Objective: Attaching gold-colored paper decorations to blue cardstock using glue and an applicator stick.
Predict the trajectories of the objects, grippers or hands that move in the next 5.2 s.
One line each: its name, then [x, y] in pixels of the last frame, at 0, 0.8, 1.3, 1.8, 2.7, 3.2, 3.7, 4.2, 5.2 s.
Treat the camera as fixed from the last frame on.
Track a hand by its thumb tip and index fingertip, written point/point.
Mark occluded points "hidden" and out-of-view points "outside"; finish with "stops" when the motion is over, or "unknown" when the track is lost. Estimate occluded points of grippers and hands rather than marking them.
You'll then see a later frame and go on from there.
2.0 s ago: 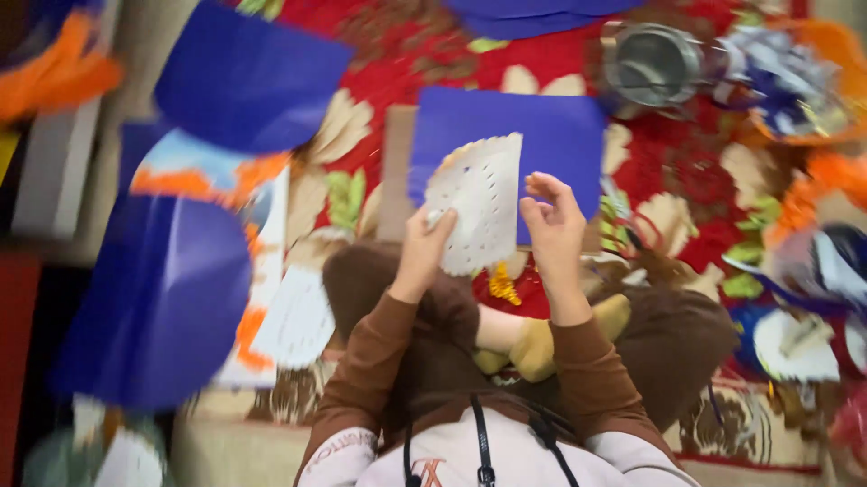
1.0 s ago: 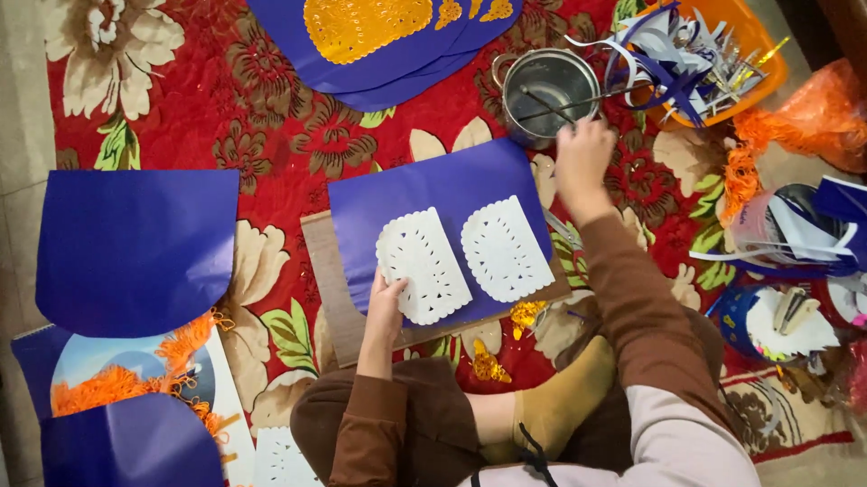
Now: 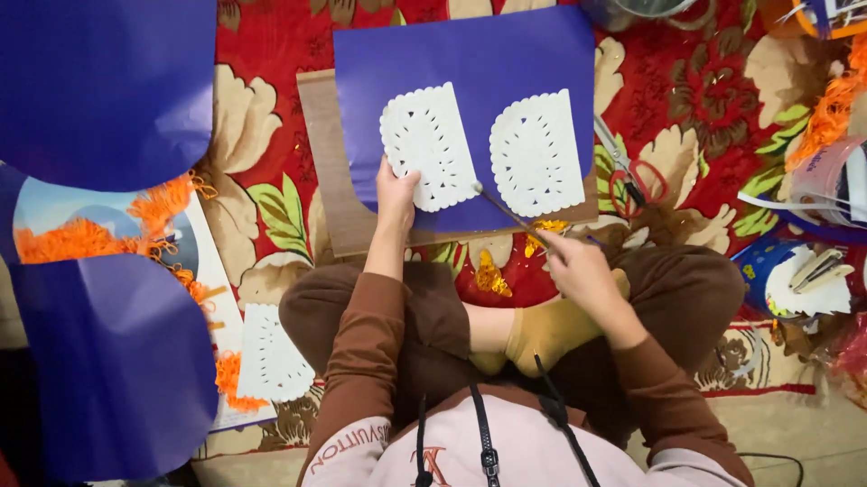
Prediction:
glue applicator stick: [515, 218] [450, 121] [416, 153] [450, 214] [437, 193] [451, 169] [449, 126] [462, 106] [438, 181]
left hand: [420, 176]/[392, 145] [414, 166]/[396, 143] [384, 148]/[392, 136] [402, 154]/[385, 134] [400, 157]/[383, 139] [413, 174]/[387, 139] [410, 166]/[386, 141] [407, 158]/[390, 139] [375, 144]/[396, 136]
right hand: [554, 258]/[536, 231] [494, 171]/[481, 144] [471, 191]/[452, 174] [501, 249]/[483, 229] [493, 229]/[476, 202] [494, 204]/[484, 188] [486, 163]/[479, 150] [502, 148]/[494, 134] [484, 209]/[475, 198]

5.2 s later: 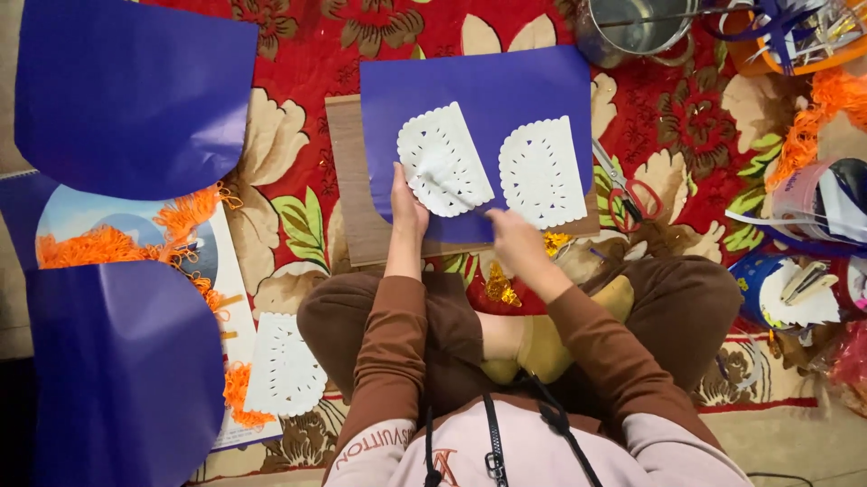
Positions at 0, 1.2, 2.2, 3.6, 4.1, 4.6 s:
gold paper cutout with white back: [444, 160] [448, 156] [444, 157] [464, 196] [500, 187] [652, 172]
glue applicator stick: [457, 195] [444, 180] [487, 122] [673, 36] stops
left hand: [391, 160]/[410, 153] [381, 163]/[413, 152] [393, 152]/[415, 149] [417, 174]/[430, 177] [496, 190]/[495, 167] [468, 219]/[489, 193]
right hand: [496, 223]/[487, 213] [478, 211]/[469, 200] [519, 162]/[509, 151] [498, 219]/[488, 223] [517, 170]/[505, 137] [695, 192]/[701, 185]

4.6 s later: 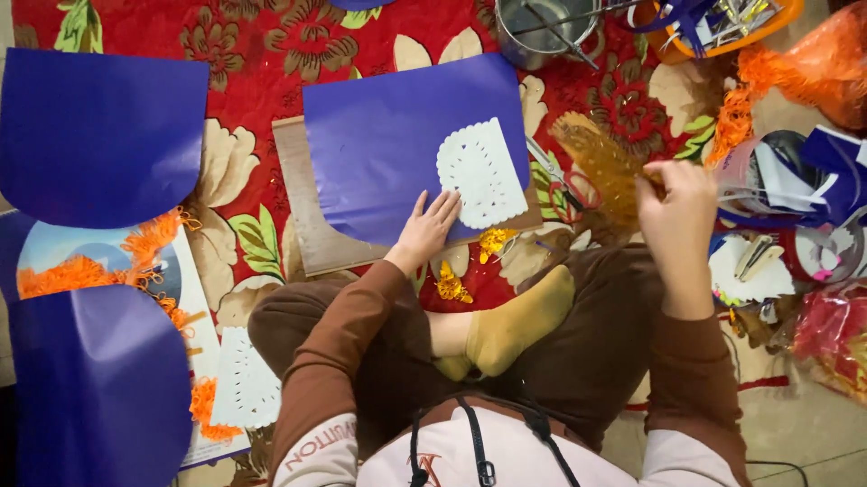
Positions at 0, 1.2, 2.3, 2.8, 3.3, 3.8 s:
gold paper cutout with white back: [600, 165] [593, 175] [546, 221] [506, 143] [485, 123] [481, 132]
gold paper cutout with white back: [481, 173] [470, 192] [422, 150] [413, 146] stops
left hand: [441, 227]/[459, 200] [432, 195]/[437, 184] [453, 176]/[444, 145] [447, 168]/[440, 137] [445, 167]/[436, 137] [442, 167]/[433, 137]
right hand: [642, 180]/[646, 173] [654, 176]/[656, 167] [568, 208]/[561, 195] [548, 137]/[546, 129] [515, 135]/[516, 129] [510, 140]/[509, 135]

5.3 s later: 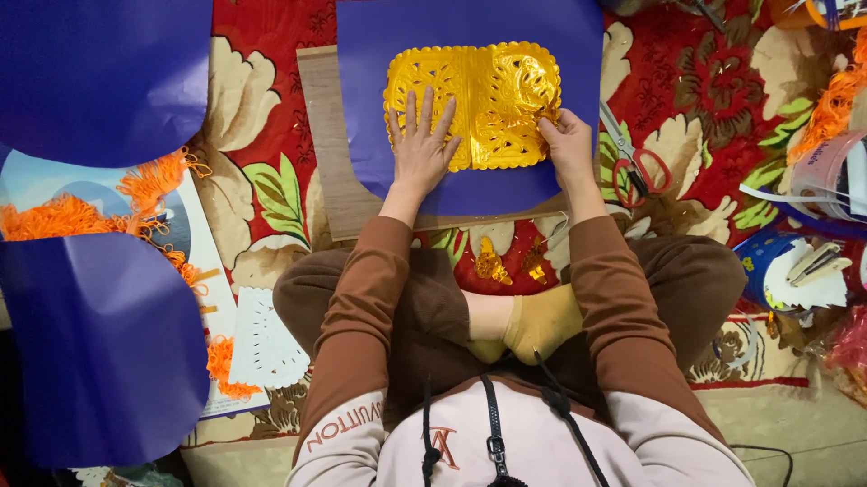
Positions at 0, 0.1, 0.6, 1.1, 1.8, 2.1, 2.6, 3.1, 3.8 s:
gold paper cutout with white back: [428, 108] [424, 106] [413, 99] [405, 95] stops
left hand: [461, 135]/[452, 98] [458, 133]/[448, 96] [445, 126]/[431, 92] [460, 156]/[476, 140] [472, 160]/[473, 142] [478, 166]/[480, 131] [475, 180]/[472, 140] [476, 177]/[475, 139] [473, 169]/[471, 133]
right hand: [542, 121]/[540, 110] [543, 124]/[541, 111] [544, 129]/[541, 117] [543, 124]/[542, 115] [543, 122]/[562, 103] [530, 107]/[534, 88] [481, 108]/[503, 64] [457, 86]/[471, 39] [489, 86]/[494, 41]

